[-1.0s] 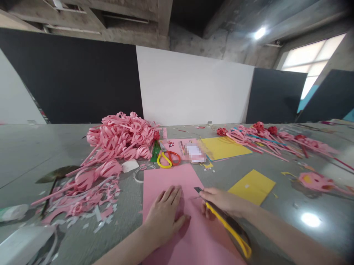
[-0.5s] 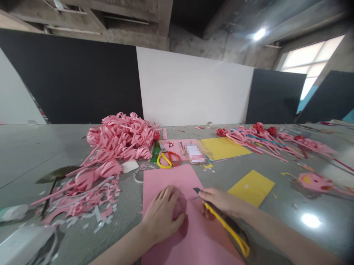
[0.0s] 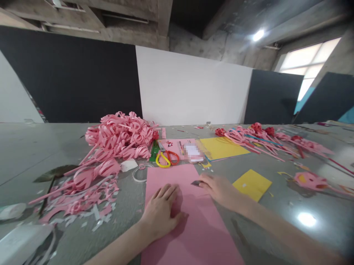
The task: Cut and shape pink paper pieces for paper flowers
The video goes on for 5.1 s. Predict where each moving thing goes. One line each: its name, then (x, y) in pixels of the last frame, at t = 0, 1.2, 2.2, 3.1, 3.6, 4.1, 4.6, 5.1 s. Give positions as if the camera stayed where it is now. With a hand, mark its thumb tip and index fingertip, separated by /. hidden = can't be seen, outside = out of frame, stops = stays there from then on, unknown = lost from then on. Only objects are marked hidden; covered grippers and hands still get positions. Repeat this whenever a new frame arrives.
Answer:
yellow and black utility knife: (213, 187) (206, 190) (208, 190) (211, 190) (213, 189) (219, 217) (218, 218) (235, 202)
small yellow paper rectangle: (249, 188) (249, 188) (249, 188) (249, 188) (249, 188) (249, 188) (249, 188) (245, 209)
right hand: (201, 183)/(201, 186) (193, 194)/(193, 196) (194, 196)/(193, 195) (197, 196)/(197, 195) (198, 193)/(198, 193) (197, 193)/(197, 199) (197, 193)/(197, 199) (209, 185)/(213, 190)

